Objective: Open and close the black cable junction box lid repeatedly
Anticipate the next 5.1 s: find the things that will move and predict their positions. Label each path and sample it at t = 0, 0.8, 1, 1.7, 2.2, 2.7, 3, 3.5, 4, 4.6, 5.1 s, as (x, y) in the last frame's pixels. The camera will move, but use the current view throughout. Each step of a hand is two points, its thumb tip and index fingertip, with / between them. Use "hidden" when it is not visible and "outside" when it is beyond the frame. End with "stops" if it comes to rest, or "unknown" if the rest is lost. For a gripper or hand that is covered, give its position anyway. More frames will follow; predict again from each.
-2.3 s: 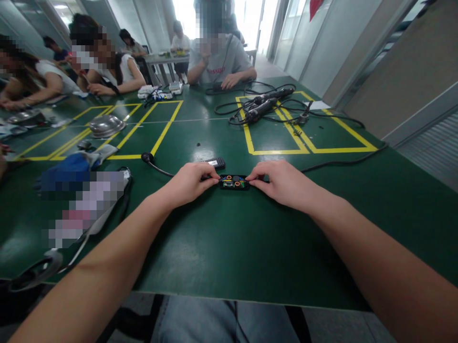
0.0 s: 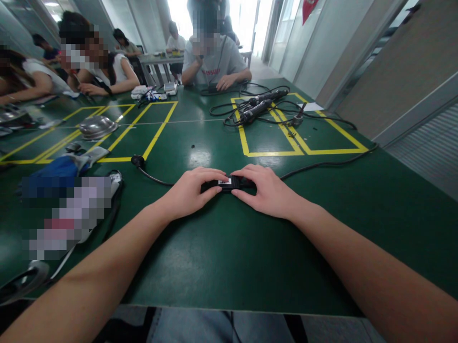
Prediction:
black junction box lid with white label: (228, 181) (227, 178) (213, 170) (208, 169) (208, 169) (208, 169) (208, 169) (204, 169) (226, 181) stops
left hand: (222, 188)/(230, 183) (221, 184)/(227, 178) (211, 175)/(215, 168) (212, 184)/(210, 186) (209, 187)/(204, 188) (205, 186)/(204, 190) (204, 187)/(206, 183) (203, 174)/(205, 168) (221, 190)/(226, 181) (222, 191)/(228, 181) (224, 192)/(229, 181)
right hand: (232, 191)/(228, 180) (229, 193)/(229, 167) (231, 189)/(233, 170) (238, 184)/(237, 185) (240, 183)/(238, 186) (241, 183)/(238, 188) (239, 184)/(238, 187) (240, 184)/(235, 181) (232, 192)/(228, 176) (231, 190)/(230, 180) (230, 190)/(229, 179)

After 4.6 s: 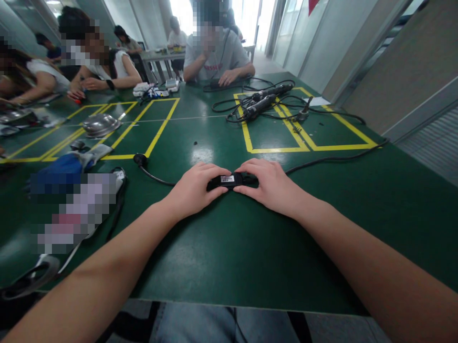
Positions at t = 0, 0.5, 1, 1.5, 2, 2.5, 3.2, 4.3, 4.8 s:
black junction box lid with white label: (230, 179) (230, 179) (230, 179) (232, 178) (231, 177) (231, 180) (212, 168) stops
left hand: (225, 188)/(231, 178) (227, 189)/(232, 178) (227, 189)/(232, 179) (226, 188)/(233, 177) (225, 188)/(234, 175) (227, 189)/(233, 177) (209, 173)/(213, 165) (207, 185)/(211, 187) (210, 185)/(211, 189)
right hand: (233, 187)/(232, 177) (233, 187)/(232, 176) (234, 185)/(233, 176) (234, 189)/(232, 176) (236, 185)/(229, 175) (232, 192)/(227, 179) (237, 186)/(237, 175) (247, 183)/(246, 186) (245, 183)/(246, 188)

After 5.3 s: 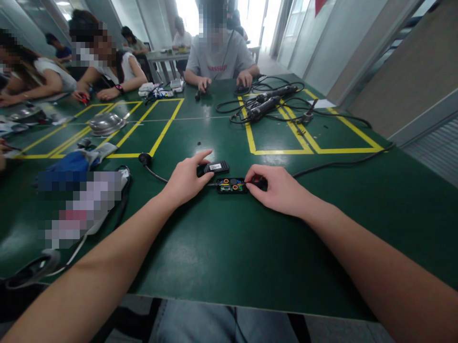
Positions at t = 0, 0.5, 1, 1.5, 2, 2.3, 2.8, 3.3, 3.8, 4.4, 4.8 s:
black junction box lid with white label: (217, 168) (231, 181) (231, 182) (231, 181) (229, 171) (217, 168) stops
left hand: (209, 174)/(211, 151) (225, 188)/(231, 177) (226, 189)/(233, 179) (227, 190)/(232, 180) (222, 175)/(225, 167) (209, 174)/(211, 170) (218, 187)/(216, 188) (213, 185)/(215, 189) (215, 186)/(214, 191) (213, 167)/(222, 155) (217, 172)/(221, 163)
right hand: (247, 185)/(246, 187) (246, 192)/(237, 169) (236, 189)/(233, 181) (237, 191)/(234, 180) (238, 190)/(237, 169) (245, 185)/(247, 183) (244, 186)/(245, 186) (246, 184)/(247, 188) (244, 185)/(246, 189) (246, 183)/(246, 188) (251, 173)/(243, 172)

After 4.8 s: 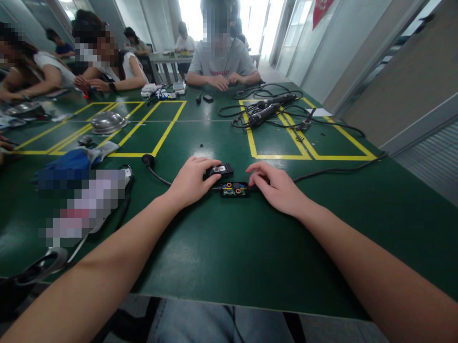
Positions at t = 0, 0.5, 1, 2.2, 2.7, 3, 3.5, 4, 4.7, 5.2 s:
black junction box lid with white label: (220, 171) (236, 186) stops
left hand: (219, 174)/(223, 165) (234, 193)/(242, 184) (231, 195)/(237, 181) (229, 198)/(237, 182) (229, 197)/(238, 182) stops
right hand: (253, 177)/(244, 175) (250, 176)/(240, 182) (242, 179)/(236, 184) (236, 198)/(236, 186) stops

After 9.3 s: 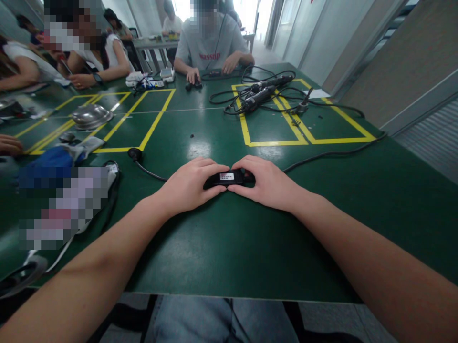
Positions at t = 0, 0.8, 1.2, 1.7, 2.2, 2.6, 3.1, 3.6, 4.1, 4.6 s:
left hand: (224, 187)/(230, 171) (223, 187)/(231, 171) (223, 187)/(230, 171) (223, 187)/(231, 172) (222, 186)/(228, 169) (214, 185)/(223, 172) (210, 186)/(220, 176) stops
right hand: (228, 188)/(229, 176) (229, 188)/(229, 175) (230, 184)/(229, 173) (236, 183)/(230, 175) (237, 183)/(231, 174) (239, 183)/(231, 175) stops

